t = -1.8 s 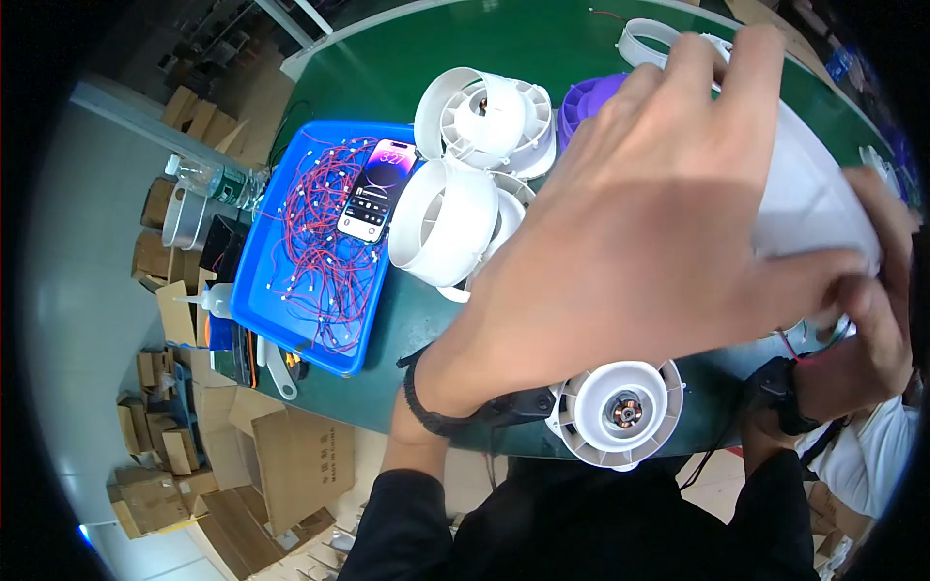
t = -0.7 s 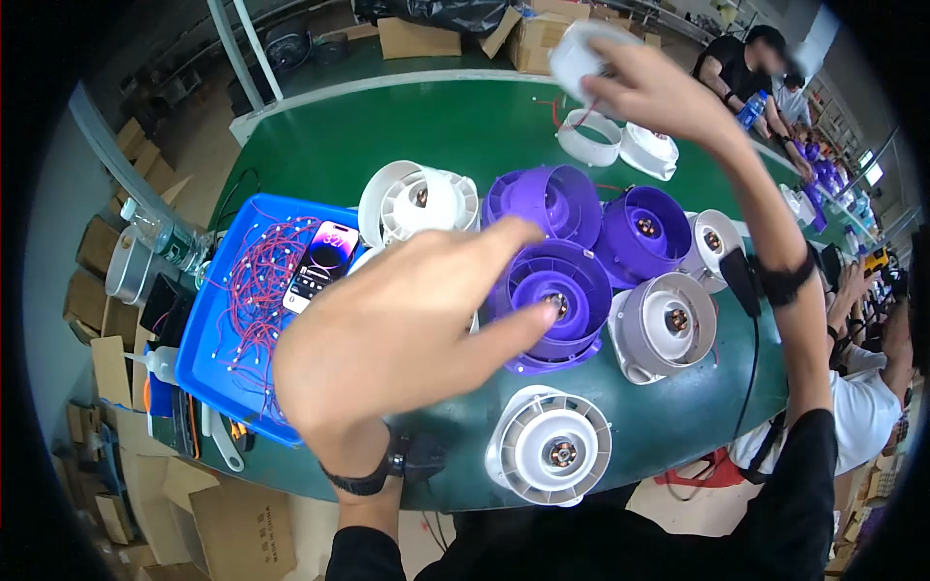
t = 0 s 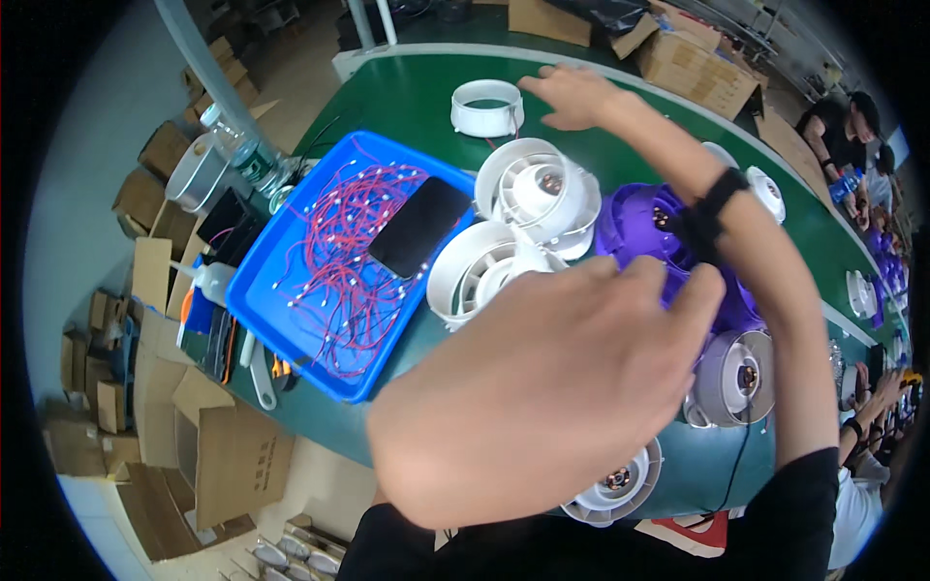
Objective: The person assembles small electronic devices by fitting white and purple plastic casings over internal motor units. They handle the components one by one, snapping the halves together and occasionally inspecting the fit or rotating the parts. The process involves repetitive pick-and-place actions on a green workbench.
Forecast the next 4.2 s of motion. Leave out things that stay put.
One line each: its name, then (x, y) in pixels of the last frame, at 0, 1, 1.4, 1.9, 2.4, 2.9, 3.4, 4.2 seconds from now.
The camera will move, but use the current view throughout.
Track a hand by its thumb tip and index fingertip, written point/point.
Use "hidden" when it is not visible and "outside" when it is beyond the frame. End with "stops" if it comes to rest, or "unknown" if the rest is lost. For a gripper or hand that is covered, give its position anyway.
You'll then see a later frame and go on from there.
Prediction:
white motor base: (618, 482) (594, 468) (699, 136) (610, 129) (601, 126) stops
white plastic ring casing with wire: (737, 375) (737, 375) (737, 375) (737, 375) (737, 375) (737, 375) (738, 368) (697, 433)
white motor base: (729, 383) (729, 383) (729, 383) (729, 383) (729, 383) (729, 383) (742, 378) (695, 431)
left hand: (663, 393)/(691, 301) (632, 398)/(701, 292) (500, 292)/(503, 164) (471, 321)/(468, 158) (569, 321)/(586, 184) (645, 380)/(695, 306) (697, 422)/(735, 404) (647, 483)/(659, 474)
right hand: (546, 120)/(520, 88) (593, 519)/(583, 449) (692, 188)/(690, 75) (582, 136)/(598, 98) (634, 180)/(604, 136) (768, 439)/(783, 338) (833, 401)/(847, 362) (838, 392)/(851, 326)

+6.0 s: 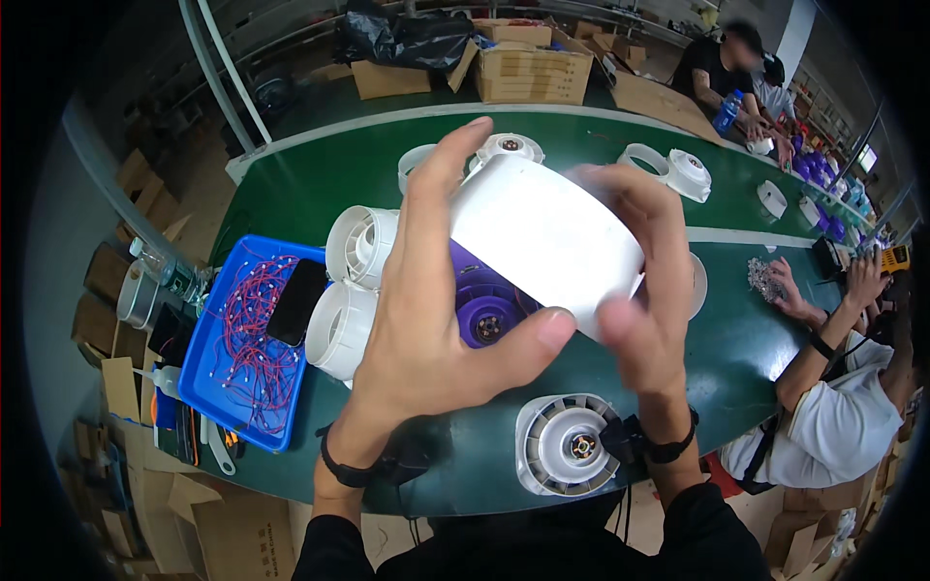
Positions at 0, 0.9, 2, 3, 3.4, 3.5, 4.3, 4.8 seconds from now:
white plastic ring casing with wire: (545, 244) (527, 257) (614, 202) (552, 255) (567, 254) (557, 256) (579, 263) (569, 282)
left hand: (576, 323)/(469, 126) (479, 232)/(454, 120) (454, 213)/(443, 212) (527, 287)/(534, 155) (549, 350)/(562, 163) (556, 344)/(561, 161) (552, 377)/(483, 139) (541, 396)/(499, 148)
right hand: (568, 302)/(587, 170) (554, 318)/(540, 213) (648, 262)/(653, 133) (570, 271)/(565, 165) (621, 183)/(582, 162) (605, 195)/(583, 162) (597, 231)/(600, 190) (592, 243)/(604, 198)

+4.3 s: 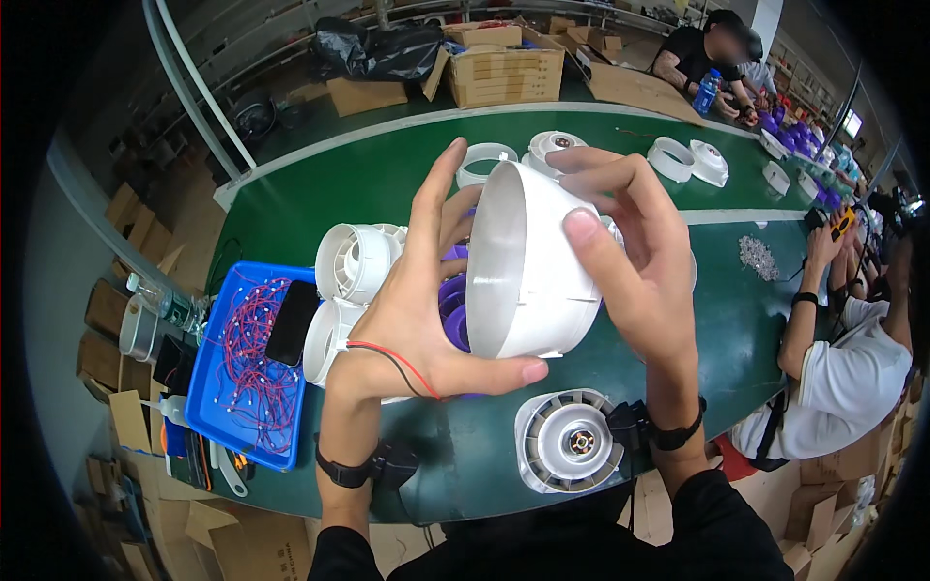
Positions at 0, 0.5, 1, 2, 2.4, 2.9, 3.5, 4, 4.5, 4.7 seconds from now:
white plastic ring casing with wire: (535, 261) (529, 281) (508, 365) (410, 143) (355, 196) (315, 224) stops
white motor base: (568, 440) (568, 440) (568, 440) (568, 440) (568, 440) (568, 440) (555, 442) (564, 342) (446, 150) (468, 173)
left hand: (532, 377)/(445, 148) (525, 396)/(461, 155) (425, 400)/(509, 232) (478, 397)/(476, 312) (425, 408)/(424, 336) (429, 372)/(438, 280) (453, 397)/(473, 307) (309, 383)/(286, 278) (214, 405)/(197, 297) (222, 412)/(200, 299)
right hand: (560, 227)/(564, 184) (559, 239)/(570, 192) (594, 376)/(563, 272) (441, 105)/(462, 116) (371, 163)/(399, 166) (433, 99)/(447, 94) (561, 497)/(538, 410) (573, 415)/(570, 259) (425, 166)/(445, 112) (436, 191)/(445, 135)

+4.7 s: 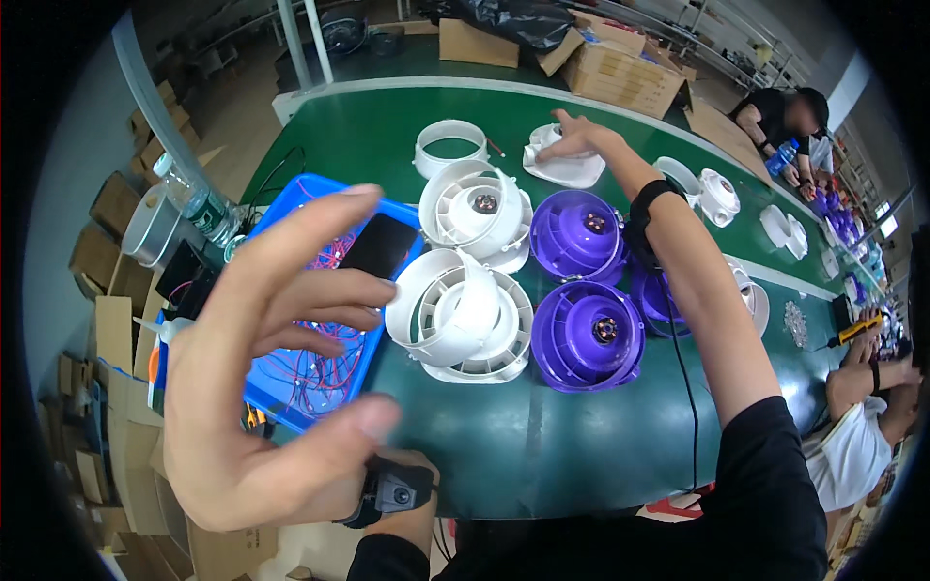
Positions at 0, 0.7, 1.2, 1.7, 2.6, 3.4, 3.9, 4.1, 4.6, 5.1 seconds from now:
purple plastic ring casing with wire: (589, 336) (589, 336) (589, 336) (582, 329) (565, 397) (714, 334) (745, 251) (722, 269) stops
purple motor base: (591, 338) (591, 338) (591, 338) (591, 338) (578, 394) (649, 416) stops
left hand: (369, 422)/(303, 195) (479, 383)/(437, 186) (580, 307)/(617, 260) (616, 304)/(619, 295) (597, 370)/(622, 341) (695, 326)/(752, 263) (714, 319)/(744, 168) (730, 309)/(707, 144) (716, 228)/(704, 152) (713, 308)/(730, 185)
right hand: (531, 163)/(545, 110) (663, 175)/(644, 140) (728, 300)/(716, 246) (731, 321)/(723, 258) (725, 319)/(710, 262) (707, 407)/(717, 261) (732, 314)/(752, 220) (710, 312)/(740, 236) (712, 311)/(737, 237) (717, 310)/(739, 229)

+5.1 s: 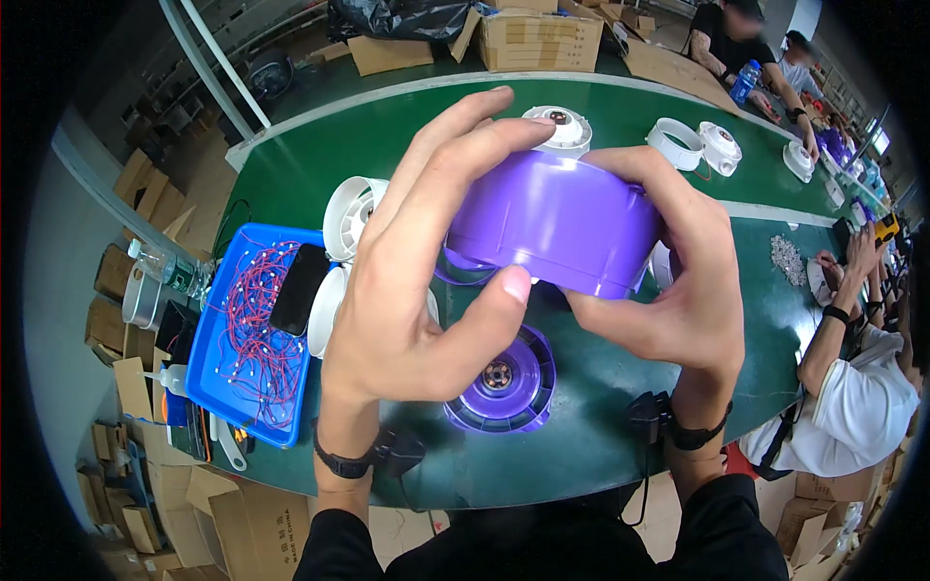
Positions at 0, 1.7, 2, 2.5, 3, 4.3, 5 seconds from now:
purple plastic ring casing with wire: (552, 225) (544, 259) (545, 255) (542, 267) (530, 285) (525, 310) (573, 375)
left hand: (518, 285)/(521, 126) (503, 214)/(522, 200) (502, 224)/(524, 210) (502, 220)/(513, 200) (506, 225)/(514, 206) (478, 225)/(486, 185) (520, 362)/(533, 315)
right hand: (585, 280)/(579, 173) (559, 226)/(568, 141) (557, 231)/(566, 144) (549, 232)/(560, 150) (545, 230)/(554, 149) (556, 218)/(552, 261) (550, 372)/(572, 323)

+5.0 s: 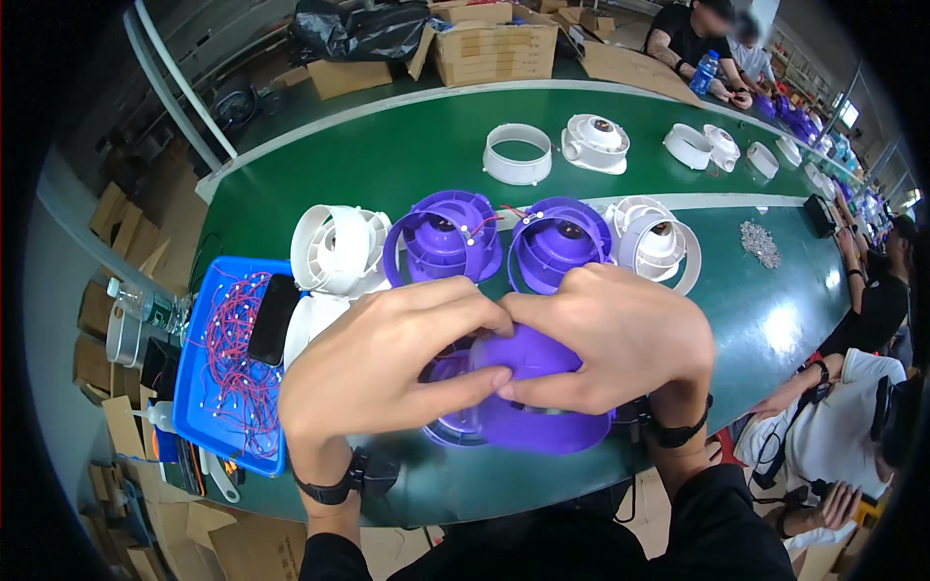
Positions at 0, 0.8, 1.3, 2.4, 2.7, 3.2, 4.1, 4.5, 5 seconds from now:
purple plastic ring casing with wire: (541, 385) (453, 360) (389, 263) (392, 207) (402, 211) (195, 297) (374, 177) (339, 192) (287, 255)
purple motor base: (462, 404) (462, 404) (462, 404) (462, 404) (462, 404) (462, 404) (462, 404) (462, 404) (419, 418)
left hand: (484, 377)/(493, 330) (466, 348)/(488, 260) (427, 257)/(418, 195) (423, 251)/(317, 95) (477, 256)/(338, 99) (459, 244)/(348, 206) (348, 382)/(323, 304) (313, 347)/(291, 269) (270, 362)/(253, 276)
right hand: (514, 384)/(535, 333) (515, 347)/(511, 277) (481, 300)/(519, 108) (549, 223)/(599, 109) (573, 177)/(554, 150) (494, 248)/(518, 106) (407, 164)/(452, 153) (403, 171)/(410, 139) (485, 443)/(422, 371)

